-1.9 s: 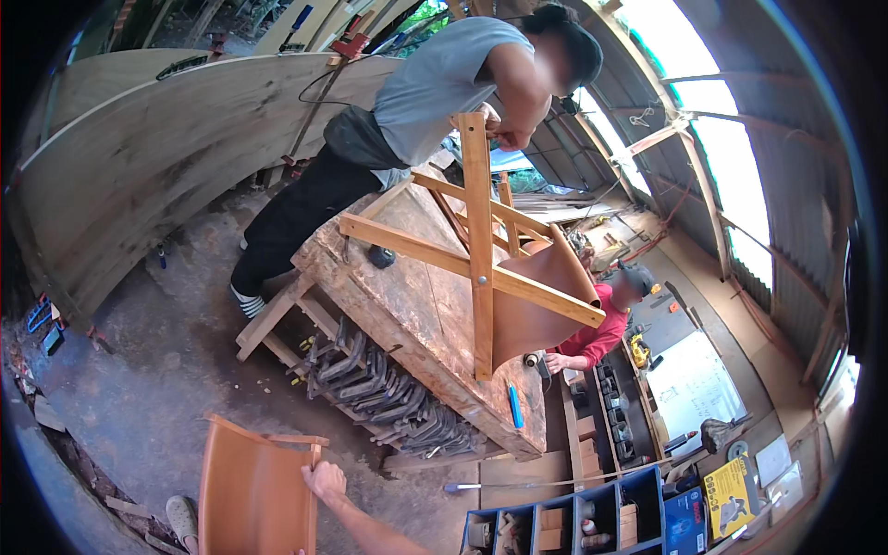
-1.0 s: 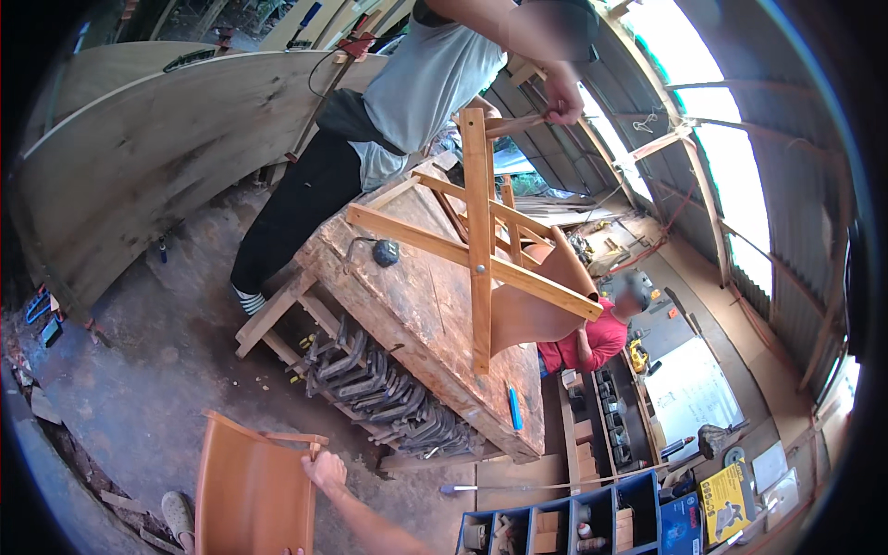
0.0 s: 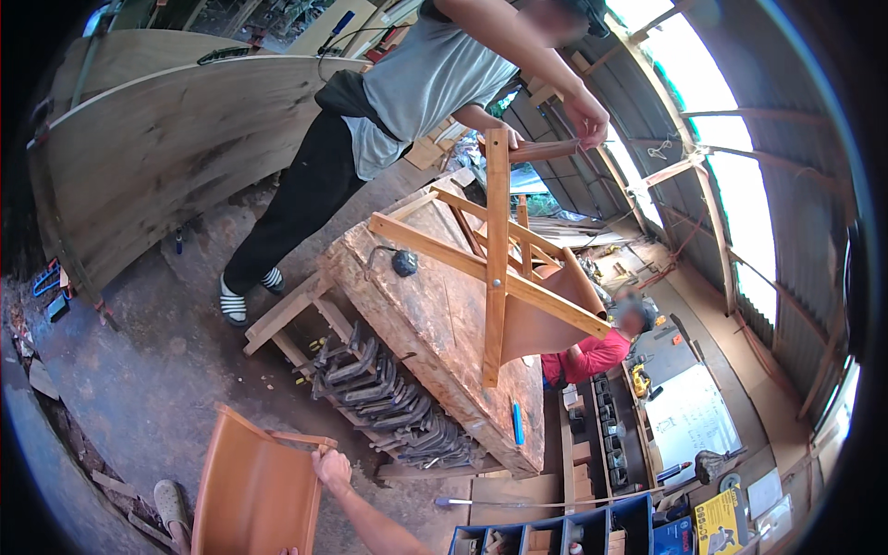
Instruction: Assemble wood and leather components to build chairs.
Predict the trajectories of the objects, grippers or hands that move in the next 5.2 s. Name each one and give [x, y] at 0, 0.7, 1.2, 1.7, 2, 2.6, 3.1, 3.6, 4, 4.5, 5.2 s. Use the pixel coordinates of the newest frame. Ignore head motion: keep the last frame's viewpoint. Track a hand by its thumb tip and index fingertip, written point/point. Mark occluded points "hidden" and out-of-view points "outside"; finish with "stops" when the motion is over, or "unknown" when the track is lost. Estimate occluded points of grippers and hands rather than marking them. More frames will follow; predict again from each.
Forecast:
wooden chair with tan leather seat: [258, 490] [257, 505] [254, 508] [249, 505] [251, 506] [265, 510] [281, 514] outside outside outside outside
blue utility knife: [518, 422] [518, 422] [518, 422] [518, 422] [518, 422] [518, 422] [518, 422] [518, 422] [518, 422] [518, 422] [496, 401]
left hand: outside/[293, 550] outside outside outside outside outside [233, 503]/[220, 505] outside outside outside outside

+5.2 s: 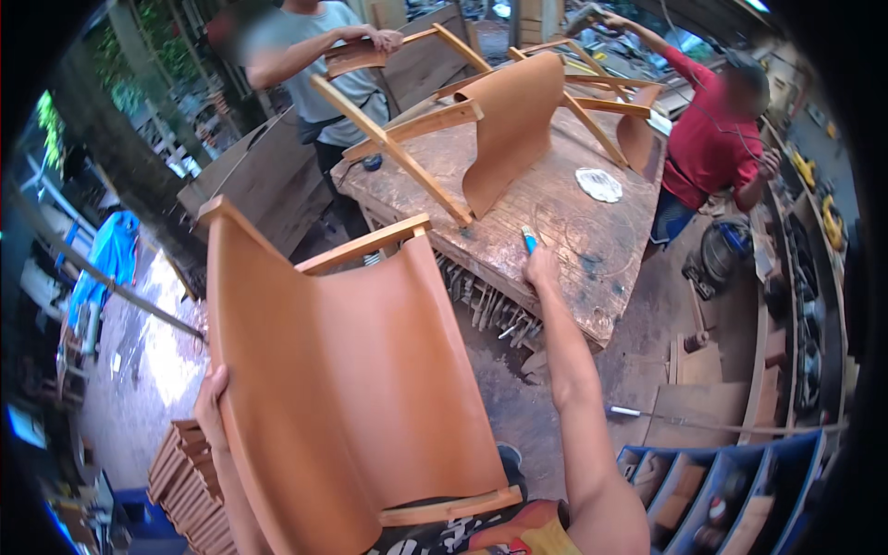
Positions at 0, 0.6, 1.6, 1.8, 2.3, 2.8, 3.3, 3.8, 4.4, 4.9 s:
wooden chair with tan leather seat: [347, 388] [552, 404] [620, 276] [623, 265] [591, 262] [572, 299] [566, 289] [568, 290] [535, 298] [533, 297]
blue utility knife: [530, 243] [624, 344] [622, 252] [624, 246] [609, 250] [605, 247] [587, 204] [564, 202] [535, 201] [536, 198]
left hand: [216, 366]/[236, 346] [440, 329]/[451, 319] [602, 189]/[567, 181] [596, 198]/[550, 190] [597, 229]/[552, 234] [552, 216]/[528, 193] [552, 225]/[521, 202] [533, 224]/[514, 203] [528, 222]/[509, 200] [522, 217]/[507, 196]
right hand: [527, 258]/[539, 251] [613, 355]/[615, 351] [623, 267]/[620, 260] [623, 253]/[622, 253] [610, 257]/[612, 252] [605, 255]/[611, 250] [583, 207]/[579, 206] [539, 204]/[526, 190] [536, 205]/[521, 192] [535, 209]/[519, 192]

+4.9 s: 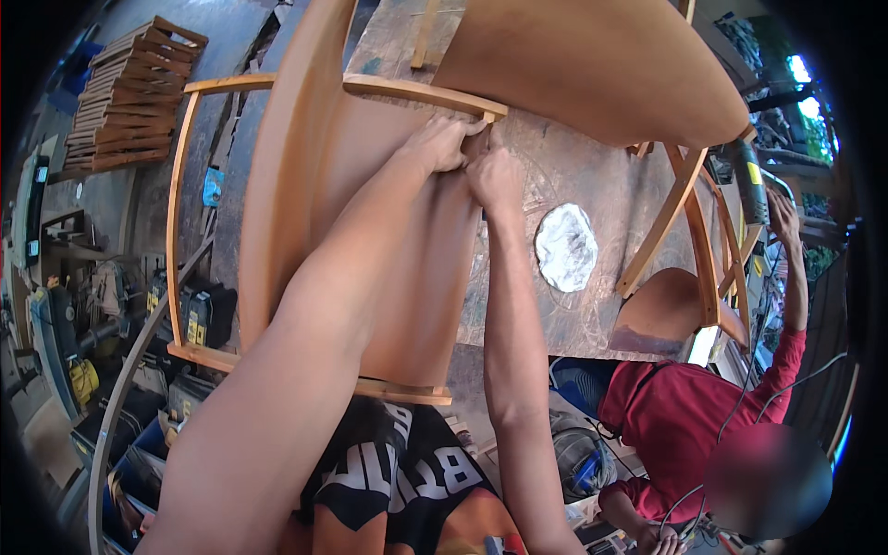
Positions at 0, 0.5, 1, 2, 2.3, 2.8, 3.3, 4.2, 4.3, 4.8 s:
wooden chair with tan leather seat: [347, 201] [354, 205] [348, 202] [373, 251] [380, 260] [379, 264] [379, 268] [369, 277] stops
blue utility knife: [491, 153] [496, 159] [491, 169] [478, 213] [473, 233] [465, 277] [459, 324] [441, 390] [441, 392] [441, 402]
left hand: [461, 148]/[485, 117] [469, 162]/[490, 125] [475, 174]/[486, 124] [472, 164]/[483, 120] stops
right hand: [475, 158]/[496, 130] [486, 164]/[499, 139] [486, 178]/[499, 157] [475, 228]/[491, 203] [471, 251]/[487, 226] [463, 299]/[480, 272] [455, 344]/[473, 317] [441, 412]/[456, 384] [438, 415]/[455, 385] [438, 425]/[455, 396]

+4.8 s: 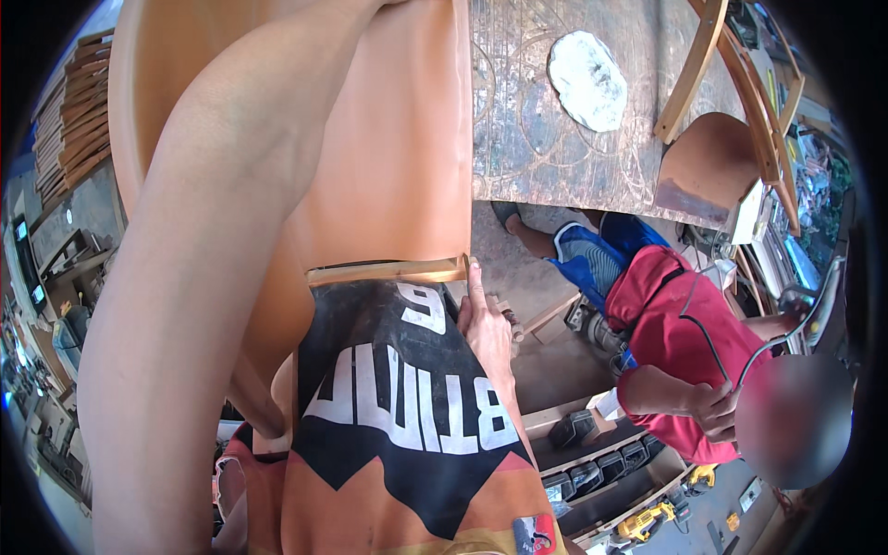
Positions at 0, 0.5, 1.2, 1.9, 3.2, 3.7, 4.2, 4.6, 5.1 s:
wooden chair with tan leather seat: [350, 153] [334, 124] [318, 99] [323, 102] [295, 97] [270, 100] [282, 110] [289, 99] [294, 111]
blue utility knife: [466, 275] [526, 254] [518, 61] stops
right hand: [466, 303]/[481, 265] [517, 254]/[538, 214] [441, 68]/[473, 50] [450, 65]/[471, 48] [450, 61]/[471, 45] [451, 54]/[464, 49] [468, 62]/[461, 69] [471, 61]/[460, 72] [433, 19]/[459, 29]

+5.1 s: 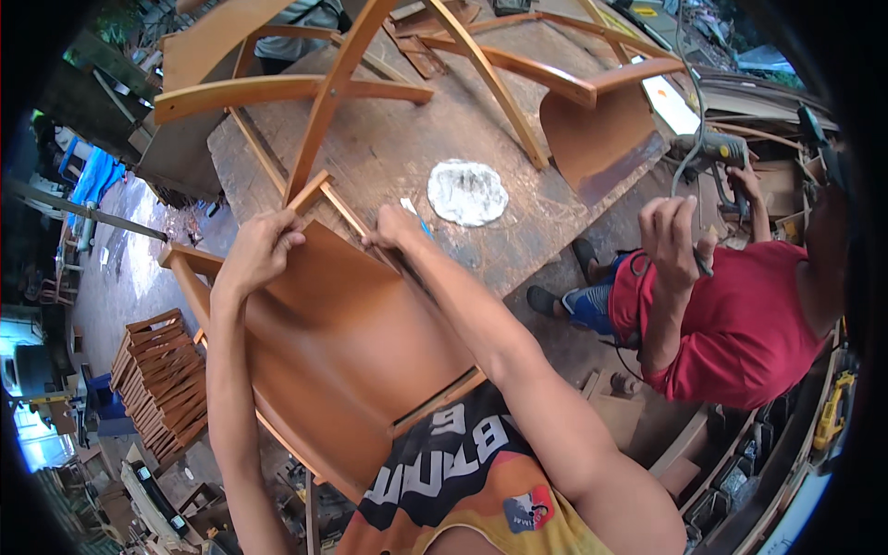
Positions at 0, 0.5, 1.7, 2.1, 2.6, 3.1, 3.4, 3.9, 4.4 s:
wooden chair with tan leather seat: [326, 344] [334, 362] [329, 353] [329, 339] [330, 342] [329, 347] [326, 347] stops
blue utility knife: [419, 222] [419, 222] [419, 222] [420, 233] [435, 296] [458, 317] [437, 297] [433, 298] [428, 303]
left hand: [297, 242]/[291, 238] [285, 270]/[283, 266] [279, 246]/[275, 247] [276, 241]/[267, 216] [297, 262]/[290, 223] [296, 260]/[284, 223] [294, 259]/[282, 223] [298, 267]/[287, 231] [280, 265]/[275, 231]
right hand: [363, 241]/[382, 233] [362, 242]/[384, 228] [361, 246]/[379, 232] [410, 231]/[421, 207] [435, 286]/[434, 260] [448, 289]/[440, 296] [444, 299]/[451, 288] [438, 301]/[436, 283] [435, 306]/[432, 286]

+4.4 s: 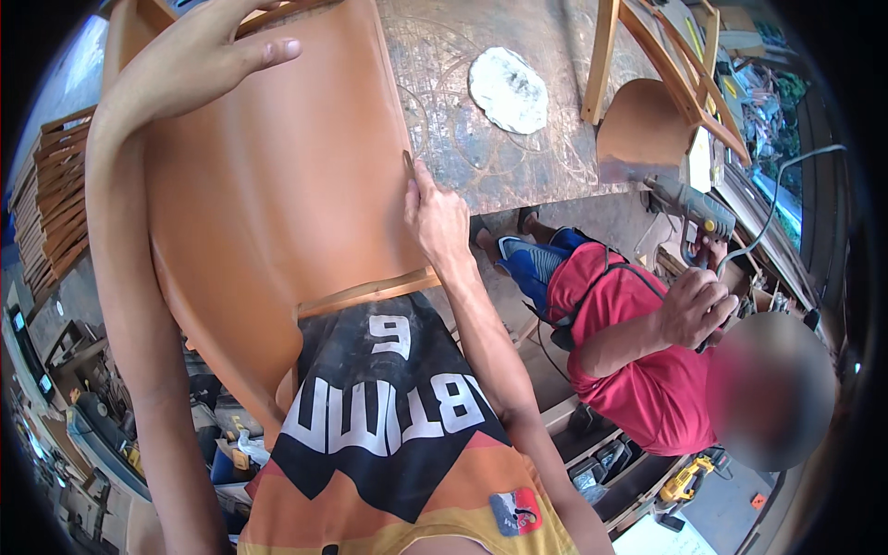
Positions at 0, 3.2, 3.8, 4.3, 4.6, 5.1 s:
blue utility knife: [412, 180] [434, 224] [443, 266] [448, 289] [447, 289] [471, 132]
right hand: [412, 187]/[418, 162] [425, 220]/[428, 215] [436, 266]/[436, 252] [444, 288]/[445, 276] [448, 293]/[450, 277] [444, 136]/[465, 114]

